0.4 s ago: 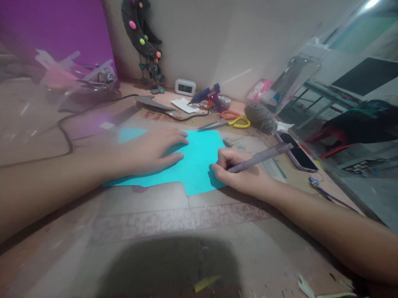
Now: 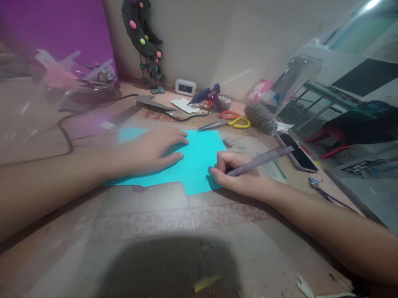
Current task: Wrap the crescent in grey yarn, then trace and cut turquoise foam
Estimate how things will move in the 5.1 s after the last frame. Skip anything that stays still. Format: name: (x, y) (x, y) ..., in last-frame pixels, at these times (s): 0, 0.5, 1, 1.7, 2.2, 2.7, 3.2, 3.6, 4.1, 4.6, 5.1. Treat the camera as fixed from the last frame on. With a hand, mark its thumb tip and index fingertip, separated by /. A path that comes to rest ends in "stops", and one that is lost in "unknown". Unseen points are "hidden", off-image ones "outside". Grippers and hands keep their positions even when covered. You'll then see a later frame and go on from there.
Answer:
translucent purple pen: (256, 162) (255, 158) (275, 154) (266, 185) (241, 207) (250, 207) (241, 206) (240, 197) (243, 199) (251, 193) (254, 199)
left hand: (183, 156)/(185, 144) (183, 156)/(186, 145) (183, 154)/(186, 144) (195, 194)/(202, 170) (195, 194)/(203, 171) (196, 196)/(204, 172) (195, 196)/(205, 173) (196, 196)/(205, 171) (197, 195)/(206, 163) stops
right hand: (211, 173)/(227, 176) (209, 171)/(228, 174) (231, 135)/(224, 137) (221, 169)/(221, 168) (213, 180)/(209, 183) (218, 184)/(214, 188) (215, 176)/(208, 176) (213, 173)/(210, 175) (212, 173)/(210, 177) (215, 176)/(213, 180) (218, 181)/(215, 185)

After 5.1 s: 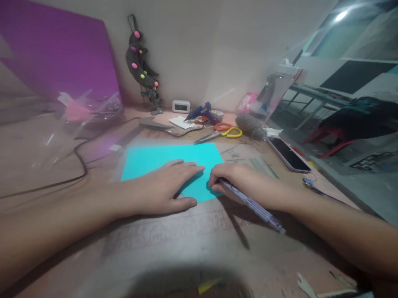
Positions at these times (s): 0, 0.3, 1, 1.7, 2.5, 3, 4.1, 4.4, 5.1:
translucent purple pen: (249, 202) (244, 193) (234, 200) (246, 194) (250, 163) (252, 173) (243, 169) (243, 169) (247, 168)
left hand: (196, 203)/(203, 173) (195, 200)/(202, 172) (195, 201)/(204, 173) (195, 200)/(201, 170) (180, 162)/(184, 149) (190, 180)/(185, 163) (188, 180)/(195, 168) stops
right hand: (215, 188)/(213, 193) (214, 184)/(212, 188) (206, 180)/(204, 184) (215, 183)/(213, 188) (225, 158)/(213, 190) (207, 182)/(217, 174) (206, 178)/(220, 177) (208, 177)/(220, 177) (211, 176)/(223, 177)

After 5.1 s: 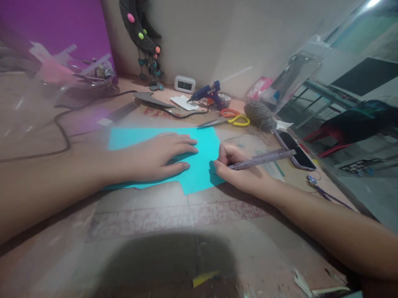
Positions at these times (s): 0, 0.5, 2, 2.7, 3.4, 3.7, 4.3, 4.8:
translucent purple pen: (257, 160) (259, 159) (262, 155) (260, 159) (256, 160) (255, 160) (253, 157) (260, 152)
left hand: (188, 167)/(196, 154) (188, 167)/(195, 154) (182, 153)/(183, 151) (185, 169)/(197, 166) stops
right hand: (215, 165)/(228, 167) (216, 167)/(228, 170) (215, 153)/(221, 158) (215, 165)/(229, 168) (215, 164)/(228, 167) (212, 165)/(226, 167) (213, 170)/(228, 171) (218, 162)/(232, 165)

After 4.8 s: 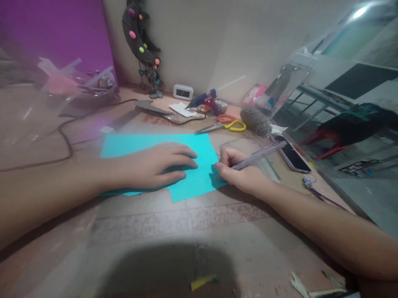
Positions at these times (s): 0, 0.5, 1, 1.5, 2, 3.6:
translucent purple pen: (254, 156) (250, 160) (250, 160) (249, 160) (251, 159) (259, 147)
right hand: (215, 166)/(229, 169) (211, 168)/(225, 171) (211, 168)/(225, 171) (212, 169)/(226, 171) (214, 166)/(227, 169) (222, 146)/(234, 154)

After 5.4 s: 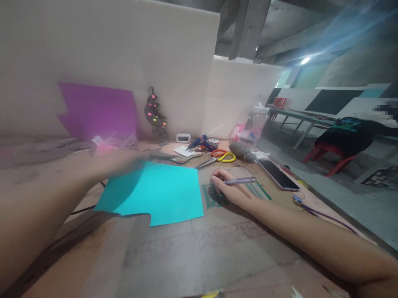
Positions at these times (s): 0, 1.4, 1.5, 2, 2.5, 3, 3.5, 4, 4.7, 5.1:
turquoise foam sheet: (154, 190) (169, 200) (169, 201) (164, 205) stops
translucent purple pen: (235, 180) (226, 182) (225, 181) (224, 185) (236, 166) (239, 167) (252, 167) (206, 210) (202, 212) (203, 218)
small grey eraser: hidden hidden hidden hidden (226, 158) (224, 160) (227, 166) hidden hidden hidden
left hand: (143, 157)/(144, 162) (183, 200)/(192, 197) (184, 198)/(191, 198) (184, 205)/(195, 206) (185, 205)/(194, 207) (186, 205)/(195, 207) (186, 206)/(196, 206) (186, 209)/(204, 206) (188, 209)/(203, 203) (188, 209)/(202, 202)
right hand: (210, 177)/(213, 182) (225, 179)/(221, 179) (225, 180)/(221, 178) (228, 180)/(216, 177) (239, 165)/(227, 156) (234, 165)/(224, 155) (231, 172)/(221, 167) (210, 210)/(204, 210) (208, 214)/(201, 213) (209, 210)/(201, 210)

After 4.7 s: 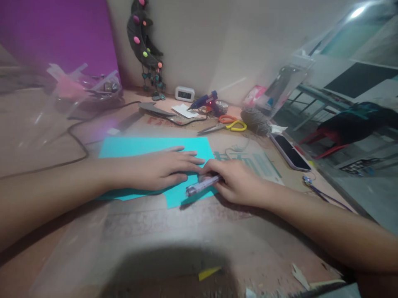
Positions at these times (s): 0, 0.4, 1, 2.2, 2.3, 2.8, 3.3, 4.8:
translucent purple pen: (204, 185) (204, 191) (208, 186) (207, 189) (208, 185) (212, 176) (211, 181) (215, 184)
right hand: (211, 187)/(202, 186) (212, 184)/(203, 183) (214, 183)/(209, 185) (215, 182)/(207, 181) (216, 183)/(209, 181) (215, 182)/(214, 181) (216, 186)/(214, 184) (217, 187)/(217, 187)

